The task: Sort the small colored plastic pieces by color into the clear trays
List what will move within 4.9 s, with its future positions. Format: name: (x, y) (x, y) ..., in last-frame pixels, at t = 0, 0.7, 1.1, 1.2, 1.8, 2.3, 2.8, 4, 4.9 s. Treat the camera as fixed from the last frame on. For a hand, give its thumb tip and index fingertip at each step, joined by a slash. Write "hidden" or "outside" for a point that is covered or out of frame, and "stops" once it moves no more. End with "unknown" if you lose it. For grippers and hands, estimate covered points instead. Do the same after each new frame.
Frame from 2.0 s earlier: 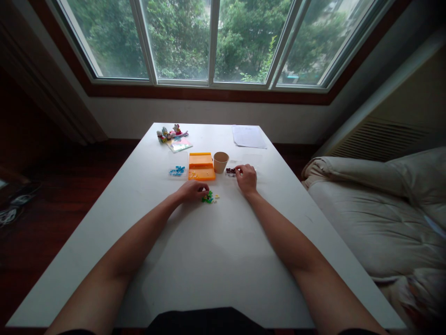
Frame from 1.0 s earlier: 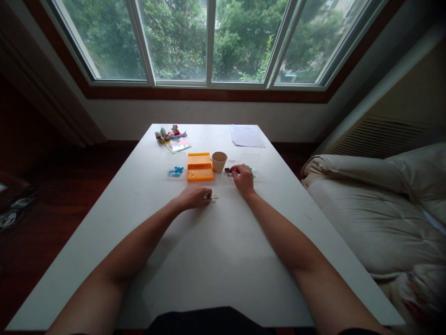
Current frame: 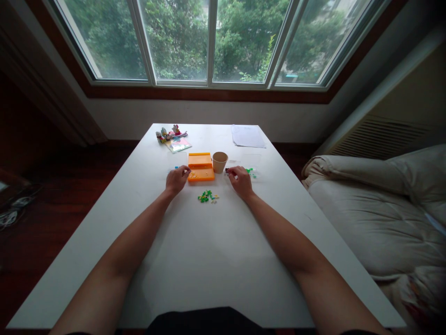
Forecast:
small dark red plastic piece: hidden hidden hidden hidden hidden (206, 195) (206, 196) (232, 169) hidden
left hand: (190, 172)/(190, 171) (183, 169)/(183, 169) (191, 175)/(192, 175) (192, 176)/(193, 176) (194, 179)/(196, 178) (194, 178)/(195, 177) (194, 178)/(195, 177) (197, 180)/(198, 180) (214, 197)/(215, 197)
right hand: (231, 173)/(227, 173) (218, 189)/(216, 189) (213, 193)/(210, 194) (214, 193)/(210, 194) (216, 193)/(213, 194) (208, 197)/(206, 197) (208, 200)/(205, 199) (233, 169)/(234, 167) (232, 172)/(229, 171)

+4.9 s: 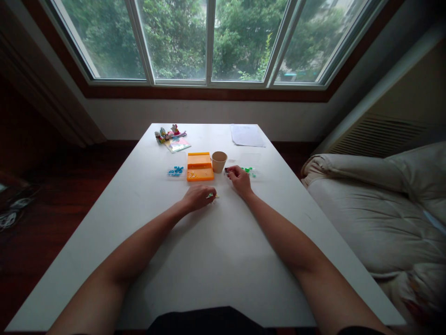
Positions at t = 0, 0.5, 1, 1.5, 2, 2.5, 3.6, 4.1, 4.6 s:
small blue plastic piece: hidden hidden (211, 197) (209, 186) (172, 168) hidden hidden hidden hidden
left hand: (213, 197)/(214, 197) (213, 198)/(213, 199) (213, 197)/(212, 198) (209, 187)/(209, 187) (175, 168)/(174, 168) (180, 170)/(179, 170) (187, 173)/(187, 173) (192, 176)/(192, 176) (193, 179)/(193, 178)
right hand: (231, 172)/(228, 171) (230, 174)/(226, 172) (229, 174)/(226, 172) (229, 174)/(226, 172) (222, 179)/(219, 178) (209, 192)/(207, 190) (211, 191)/(209, 191) (215, 185)/(213, 185) (217, 177)/(215, 173)

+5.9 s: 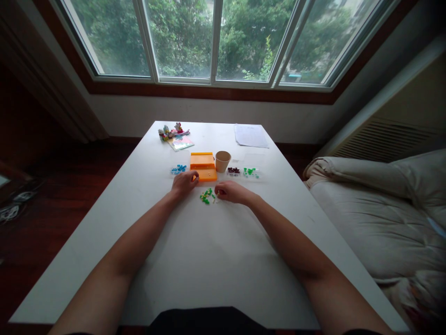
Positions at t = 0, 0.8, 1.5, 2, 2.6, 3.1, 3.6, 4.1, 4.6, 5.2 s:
small yellow plastic piece: (217, 195) (214, 180) hidden hidden hidden hidden hidden hidden hidden hidden
left hand: (198, 178)/(198, 178) (199, 178)/(198, 178) (204, 185)/(204, 186) (207, 185)/(207, 186) (205, 184)/(204, 185) (202, 191)/(205, 192) (202, 194)/(204, 194) (202, 192)/(203, 193) (203, 190)/(203, 193) (201, 183)/(202, 185)
right hand: (221, 196)/(217, 196) (217, 183)/(214, 182) (215, 183)/(213, 184) (225, 194)/(223, 195) (214, 173)/(212, 174) (219, 176)/(216, 176) stops

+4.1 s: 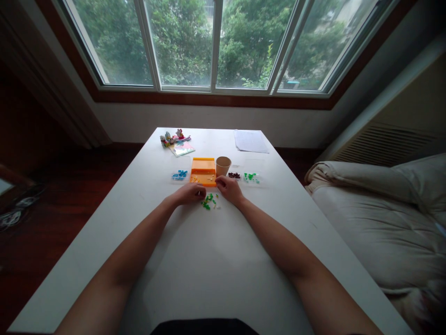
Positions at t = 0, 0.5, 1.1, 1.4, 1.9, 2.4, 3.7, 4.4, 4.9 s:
left hand: (203, 198)/(203, 199) (204, 196)/(204, 199) (202, 189)/(203, 191) (199, 182)/(200, 183) (197, 184)/(199, 185) (195, 187)/(198, 188) (194, 179)/(195, 179) (198, 184)/(198, 183) (204, 190)/(204, 191)
right hand: (219, 184)/(216, 183) (219, 184)/(216, 184) (219, 184)/(216, 184) (219, 184)/(216, 184) (219, 185)/(216, 184) (219, 185)/(216, 184) (218, 185)/(215, 185) (216, 196)/(213, 196) (216, 197)/(214, 198)

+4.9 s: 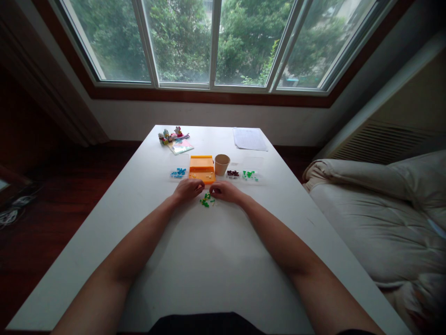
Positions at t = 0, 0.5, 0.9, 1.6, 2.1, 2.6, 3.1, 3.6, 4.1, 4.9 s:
small green plastic piece: (210, 193) (231, 175) (254, 169) hidden hidden hidden hidden hidden hidden hidden
small green plastic piece: hidden hidden hidden hidden hidden hidden (215, 193) (215, 193) (215, 193) (253, 170)
left hand: (202, 188)/(202, 189) (206, 194)/(209, 193) (207, 192)/(209, 193) (207, 195)/(209, 195) (208, 196)/(211, 194) (207, 192)/(209, 191) (196, 177)/(198, 175) (199, 181)/(201, 179) (208, 191)/(209, 191) (209, 193)/(211, 193)
right hand: (214, 195)/(212, 195) (233, 176)/(234, 177) (255, 168)/(254, 168) (258, 171)/(257, 172) (257, 171)/(254, 173) (255, 170)/(253, 171) (225, 183)/(224, 185) (218, 194)/(216, 192) (218, 193)/(217, 194) (254, 171)/(252, 170)

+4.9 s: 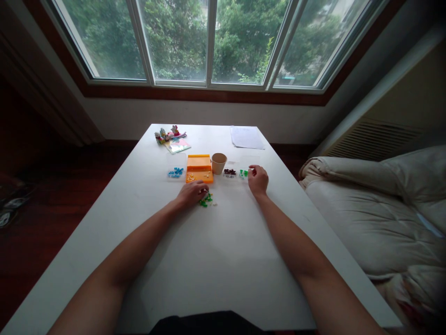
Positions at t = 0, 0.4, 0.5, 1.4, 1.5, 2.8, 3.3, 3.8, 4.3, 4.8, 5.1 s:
right hand: (251, 170)/(249, 169) (239, 175)/(235, 174) (238, 175)/(235, 174) (215, 195)/(213, 196) (214, 196)/(213, 197) (218, 191)/(215, 191) (219, 189)/(215, 190) (213, 196)/(207, 194) (213, 194)/(209, 195) (216, 192)/(211, 189) (213, 194)/(210, 191)

